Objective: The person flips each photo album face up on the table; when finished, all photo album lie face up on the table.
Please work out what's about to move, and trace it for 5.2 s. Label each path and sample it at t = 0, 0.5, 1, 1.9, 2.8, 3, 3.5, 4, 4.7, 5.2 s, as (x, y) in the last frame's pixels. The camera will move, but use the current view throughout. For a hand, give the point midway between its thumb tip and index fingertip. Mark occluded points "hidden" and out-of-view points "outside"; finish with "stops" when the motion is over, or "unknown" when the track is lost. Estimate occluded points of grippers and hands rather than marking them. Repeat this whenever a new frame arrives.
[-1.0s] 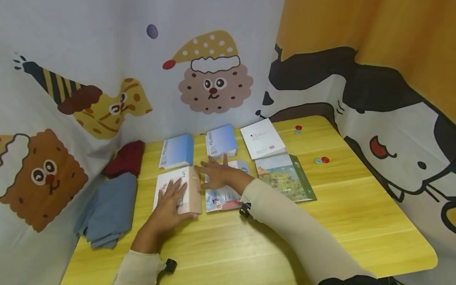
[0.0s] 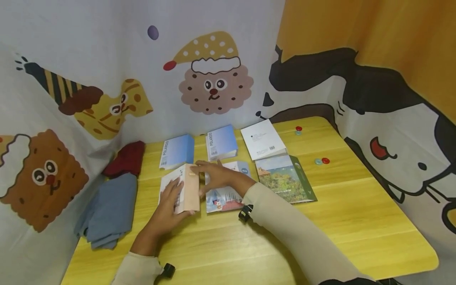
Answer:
white album with blue spine and tent illustration: (229, 189) (229, 189) (229, 189) (229, 189) (229, 189) (229, 189) (229, 189) (231, 186) (235, 175) (227, 176)
left hand: (190, 197) (184, 189) (168, 187) (165, 196) (214, 194) (224, 195) (238, 199) (236, 198) (232, 189) (228, 186)
right hand: (195, 181) (191, 170) (177, 179) (180, 195) (232, 171) (238, 171) (241, 171) (241, 172) (244, 159) (237, 175)

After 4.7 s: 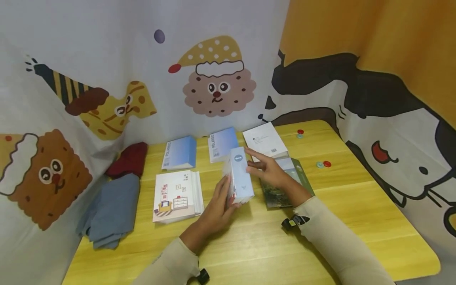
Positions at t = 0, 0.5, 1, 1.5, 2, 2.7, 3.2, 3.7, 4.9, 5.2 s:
white album with blue spine and tent illustration: (238, 177) (230, 177) (229, 179) (226, 186) (228, 187) (224, 189) stops
green landscape album: (285, 183) (285, 183) (285, 183) (285, 183) (285, 183) (285, 183) (285, 183) (286, 183) (295, 174) (290, 177)
left hand: (235, 190) (231, 187) (223, 185) (214, 182) (217, 187) (242, 188) (280, 193) (288, 196) (291, 188) (288, 181)
right hand: (246, 161) (240, 176) (236, 178) (232, 185) (235, 182) (267, 169) (291, 165) (295, 166) (307, 156) (293, 169)

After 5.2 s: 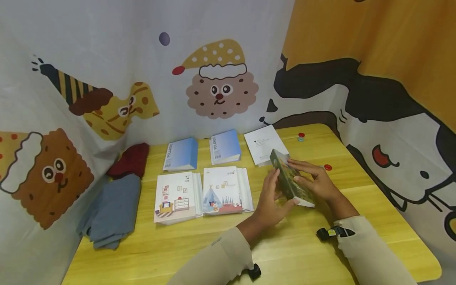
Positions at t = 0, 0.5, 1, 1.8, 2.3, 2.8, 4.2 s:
blue Polaroid album: (181, 154) (181, 154) (181, 154) (181, 154) (181, 154) (182, 154) (189, 146)
left hand: (290, 183) (284, 185) (283, 189) (213, 160) (186, 158) (184, 158) (183, 148)
right hand: (294, 172) (288, 180) (288, 182) (247, 160) (221, 156) (208, 159) (194, 154)

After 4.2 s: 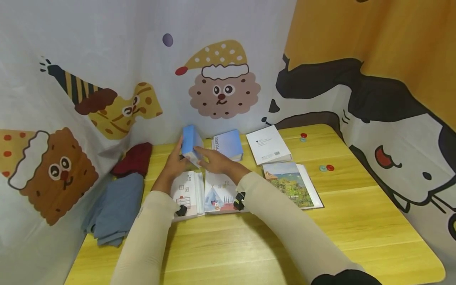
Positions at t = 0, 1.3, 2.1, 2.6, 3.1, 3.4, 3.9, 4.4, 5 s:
blue Polaroid album: (191, 146) (188, 154) stops
left hand: (185, 147) (179, 153) (224, 152) (228, 153) (229, 142) (222, 141) (219, 149) (225, 148) (260, 151)
right hand: (196, 154) (221, 149) (235, 148) (237, 146) (234, 137) (231, 148) (231, 153) (236, 147) (276, 140)

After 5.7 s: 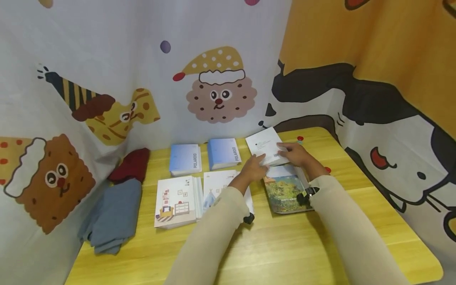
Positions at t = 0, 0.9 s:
plain white album: (266, 147) (273, 138)
left hand: (269, 159) (274, 145)
right hand: (279, 147) (285, 135)

